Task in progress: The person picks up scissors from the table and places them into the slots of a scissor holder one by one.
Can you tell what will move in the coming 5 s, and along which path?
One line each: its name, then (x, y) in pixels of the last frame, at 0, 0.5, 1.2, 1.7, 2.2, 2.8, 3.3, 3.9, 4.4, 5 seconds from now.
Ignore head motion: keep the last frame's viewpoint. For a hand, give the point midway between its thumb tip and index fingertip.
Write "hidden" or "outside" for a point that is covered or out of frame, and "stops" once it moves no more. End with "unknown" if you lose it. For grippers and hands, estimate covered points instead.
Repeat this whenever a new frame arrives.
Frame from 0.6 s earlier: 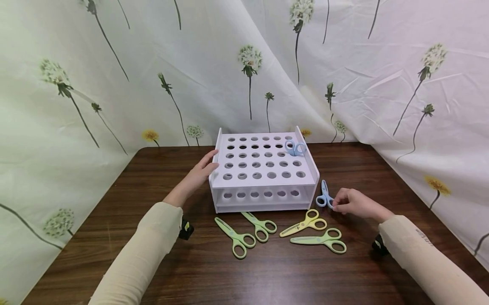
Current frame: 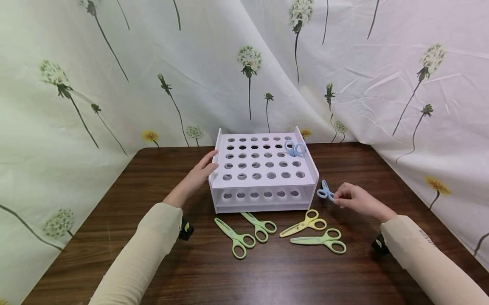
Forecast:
light blue scissors: (327, 191) (327, 187) (333, 175) (338, 168) (339, 159) (341, 149) (342, 143) (339, 138) (337, 135) (330, 133)
right hand: (325, 201) (327, 196) (336, 182) (342, 171) (344, 161) (347, 147) (349, 139) (348, 132) (346, 127) (337, 123)

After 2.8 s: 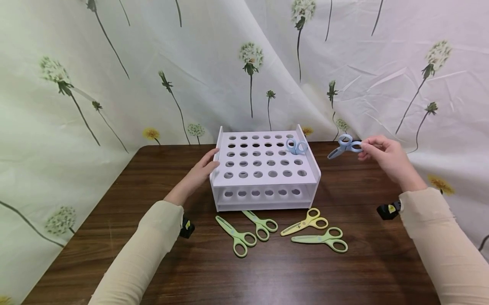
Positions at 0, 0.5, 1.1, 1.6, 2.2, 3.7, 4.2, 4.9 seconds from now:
light blue scissors: (343, 147) (344, 142) (342, 136) (340, 134) (332, 131) (306, 131) (300, 132) (292, 133)
right hand: (350, 145) (351, 138) (351, 130) (349, 125) (340, 122) (312, 120) (304, 120) (297, 122)

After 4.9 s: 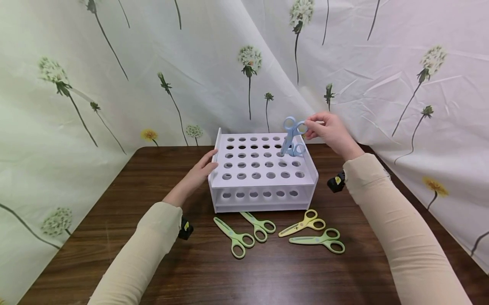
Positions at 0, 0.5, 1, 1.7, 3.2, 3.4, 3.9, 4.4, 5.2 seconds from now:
light blue scissors: (290, 135) (288, 136) (287, 138) (285, 140) (282, 147) (281, 148) stops
right hand: (295, 124) (292, 125) (290, 127) (287, 129) (281, 138) (281, 139) (279, 142) (278, 145) (277, 147)

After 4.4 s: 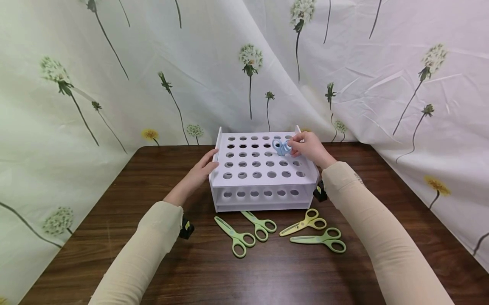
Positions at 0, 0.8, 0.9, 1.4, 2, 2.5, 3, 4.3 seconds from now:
right hand: (279, 144) (278, 146) (278, 146) (278, 147) (281, 142) (287, 139) (292, 136) (309, 142)

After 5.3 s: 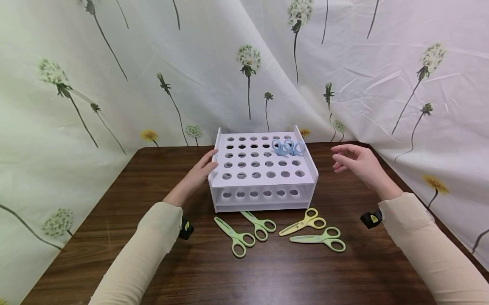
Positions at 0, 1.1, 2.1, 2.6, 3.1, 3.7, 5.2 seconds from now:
right hand: (322, 155) (322, 167) (321, 180) (318, 187) (317, 195) (316, 203) (312, 220)

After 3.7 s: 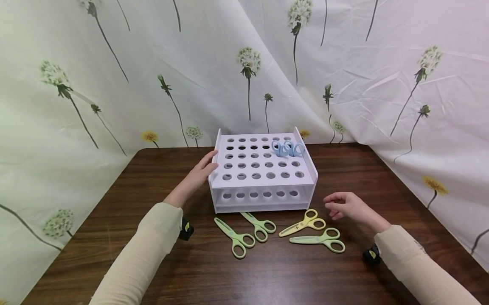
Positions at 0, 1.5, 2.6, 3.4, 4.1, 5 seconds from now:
yellow scissors: (304, 224) (304, 224) (306, 222) (310, 217) (315, 203) (314, 184)
right hand: (315, 203) (311, 220) (313, 218) (317, 210) (321, 197) (321, 176)

